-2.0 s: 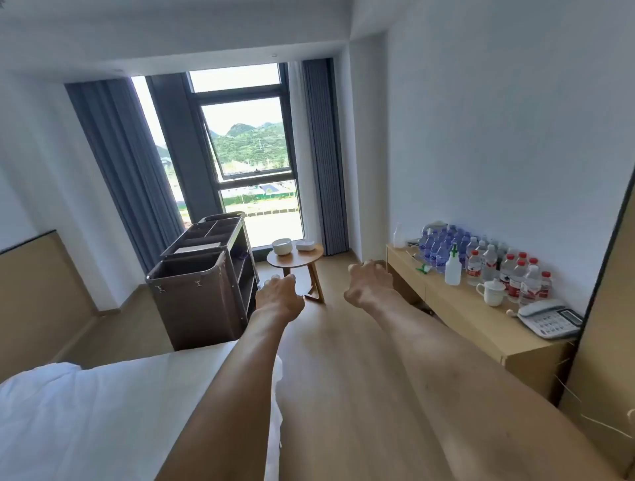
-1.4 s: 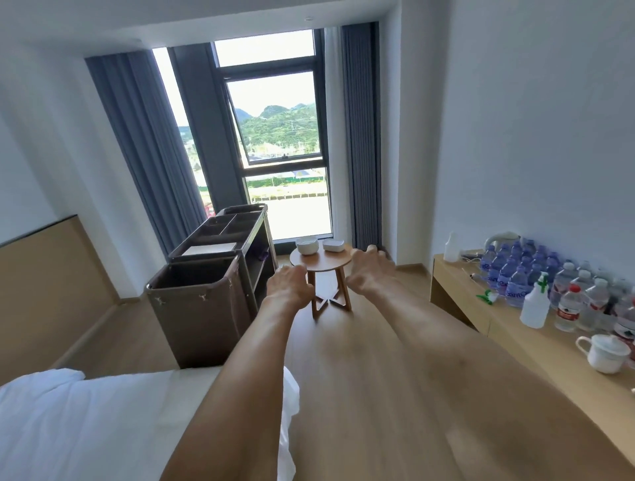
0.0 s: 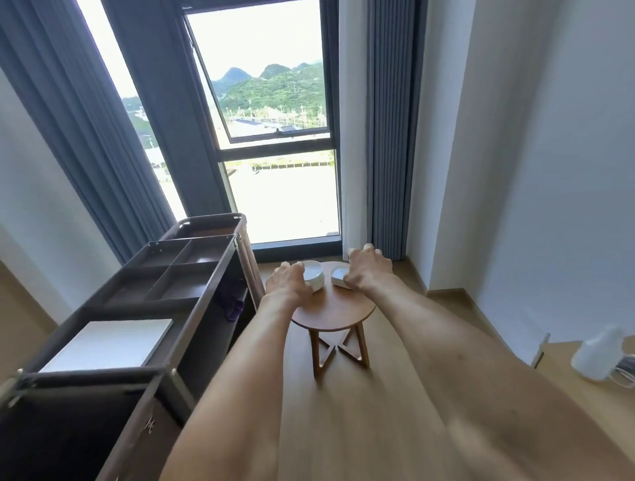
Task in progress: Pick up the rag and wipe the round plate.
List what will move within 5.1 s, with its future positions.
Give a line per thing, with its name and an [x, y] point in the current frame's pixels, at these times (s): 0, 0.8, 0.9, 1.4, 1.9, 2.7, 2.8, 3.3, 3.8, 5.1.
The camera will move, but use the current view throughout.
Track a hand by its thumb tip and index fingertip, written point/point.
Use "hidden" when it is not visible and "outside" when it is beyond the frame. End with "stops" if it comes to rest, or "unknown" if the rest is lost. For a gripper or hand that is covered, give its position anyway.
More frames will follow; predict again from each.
purple rag: [235, 307] [235, 307] [235, 307] [235, 307] [235, 307] [238, 298] [248, 289] [313, 289] [339, 310] [313, 273]
left hand: [306, 283]/[302, 268] [300, 238]/[299, 234] [298, 236]/[297, 232] [293, 231]/[293, 230] [299, 261]/[299, 263] [236, 297]/[231, 298] [241, 287]/[241, 288] [304, 263]/[306, 268] [295, 277]/[292, 281] [298, 279]/[299, 275]
right hand: [350, 272]/[349, 262] [320, 237]/[321, 234] [319, 236]/[320, 233] [305, 230]/[306, 228] [310, 260]/[312, 262] [300, 280]/[300, 274] [300, 282]/[301, 276] [308, 273]/[310, 268] [330, 298]/[333, 286] [318, 275]/[314, 266]

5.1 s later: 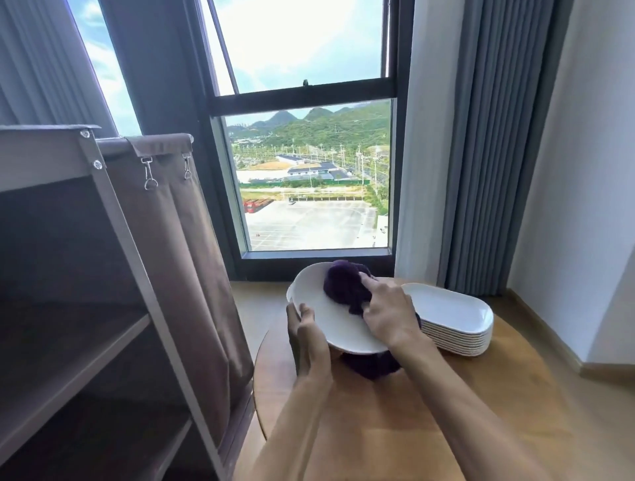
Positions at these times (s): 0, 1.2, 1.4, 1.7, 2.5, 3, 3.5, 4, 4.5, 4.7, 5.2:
purple rag: [352, 293] [365, 312] [347, 300] [384, 309] [376, 342] [368, 335] [380, 319] [394, 294] [427, 315] [410, 281] [389, 386]
white round plate: [337, 309] [377, 299] [357, 290] [358, 285] [358, 311] [355, 281] [364, 335] [368, 287] [373, 311] [375, 284] [345, 295]
left hand: [302, 307]/[308, 296] [341, 290]/[340, 276] [321, 296]/[314, 275] [324, 316]/[299, 289] [330, 336]/[333, 292] [327, 315]/[322, 289] [350, 291]/[366, 305] [321, 266]/[338, 261] [345, 289]/[334, 265] [326, 264]/[336, 258] [309, 292]/[304, 278]
right hand: [366, 300]/[356, 272] [362, 289]/[350, 303] [351, 297]/[341, 312] [377, 314]/[391, 321] [403, 323]/[407, 320] [390, 326]/[399, 317] [388, 276]/[396, 262] [330, 300]/[320, 273] [366, 253]/[379, 249] [340, 264]/[331, 275] [359, 327]/[363, 324]

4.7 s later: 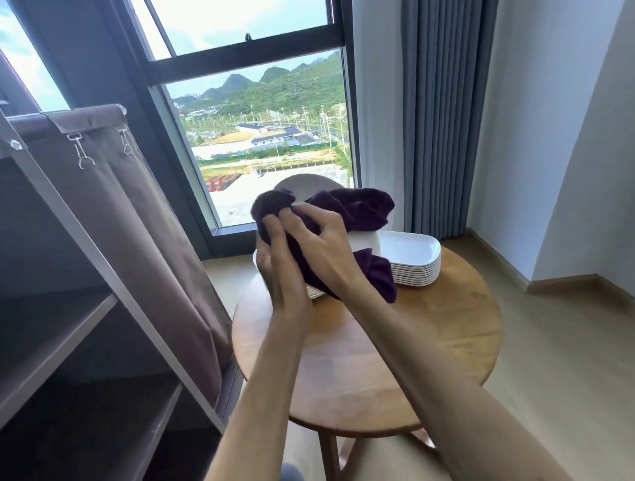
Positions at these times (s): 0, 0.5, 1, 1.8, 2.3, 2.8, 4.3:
purple rag: [347, 218] [345, 315] [335, 302] [360, 255] [357, 248] [354, 240] [335, 251]
white round plate: [322, 228] [299, 244] [307, 239] [301, 235] [326, 267] [315, 262] [306, 275]
left hand: [270, 214]/[283, 209] [262, 245]/[258, 233] [272, 248]/[271, 227] [274, 260]/[275, 242] [321, 312]/[332, 298] [344, 250]/[345, 251] [296, 247]/[311, 257]
right hand: [283, 212]/[276, 224] [314, 270]/[319, 268] [325, 272]/[333, 267] [345, 234]/[349, 226] unknown

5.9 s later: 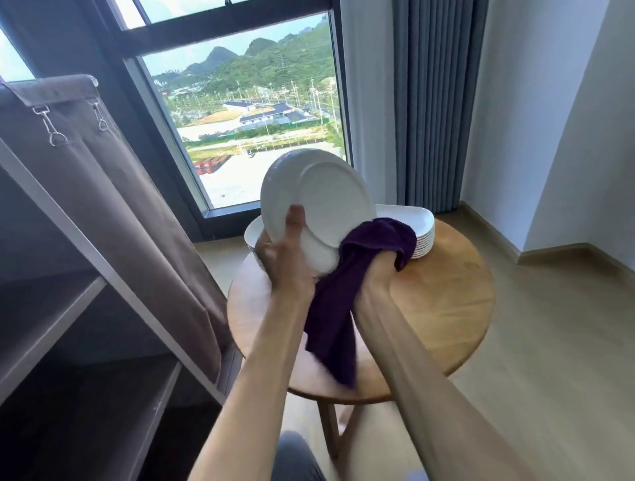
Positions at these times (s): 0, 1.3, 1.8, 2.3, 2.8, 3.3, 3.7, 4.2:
purple rag: hidden [361, 275] [349, 269] [328, 305] [337, 266] [326, 317] [307, 281] [320, 279]
white round plate: [317, 211] [323, 224] [295, 255] [322, 240] [301, 239] [288, 238] [281, 257] [277, 254]
left hand: [302, 207]/[305, 207] [299, 235]/[292, 233] [280, 219]/[324, 239] [297, 244]/[317, 239] [311, 274]/[291, 224] [282, 246]/[280, 236] [299, 276]/[298, 254] [284, 286]/[262, 247]

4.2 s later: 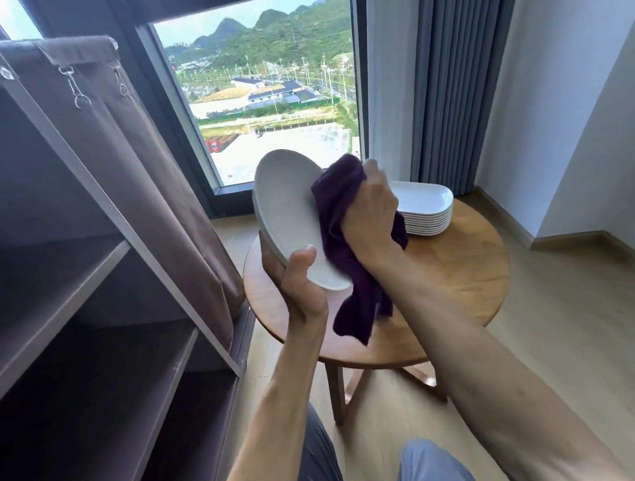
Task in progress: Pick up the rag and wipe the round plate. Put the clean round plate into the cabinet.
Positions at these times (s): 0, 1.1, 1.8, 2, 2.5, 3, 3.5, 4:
purple rag: [342, 246] [338, 237] [354, 269] [351, 271] [366, 259] [393, 300] stops
white round plate: [303, 218] [304, 218] [298, 214] [307, 211] [312, 217] [294, 214] [311, 222] [47, 267]
left hand: [310, 249]/[287, 212] [330, 241]/[314, 215] [293, 214]/[280, 207] [307, 217]/[296, 214] [325, 237]/[284, 197] [281, 239]/[270, 208] [279, 239]/[251, 214] [55, 341]/outside
right hand: [356, 189]/[354, 188] [325, 170]/[326, 181] [326, 240]/[320, 240] [322, 218]/[329, 225] [356, 196]/[353, 204] [358, 215]/[351, 213] [363, 230]/[348, 221] [151, 200]/[166, 205]

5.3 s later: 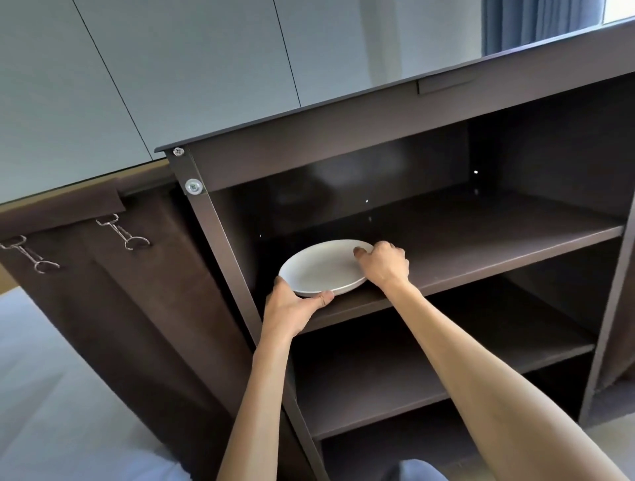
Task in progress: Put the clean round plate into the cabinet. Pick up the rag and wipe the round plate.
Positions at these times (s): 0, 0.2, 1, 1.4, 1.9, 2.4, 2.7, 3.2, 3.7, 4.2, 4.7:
left hand: [331, 292]/[299, 276] [346, 280]/[288, 248] outside outside outside outside outside outside outside outside outside
right hand: [359, 244]/[374, 252] [375, 232]/[389, 227] outside outside outside outside outside outside unknown

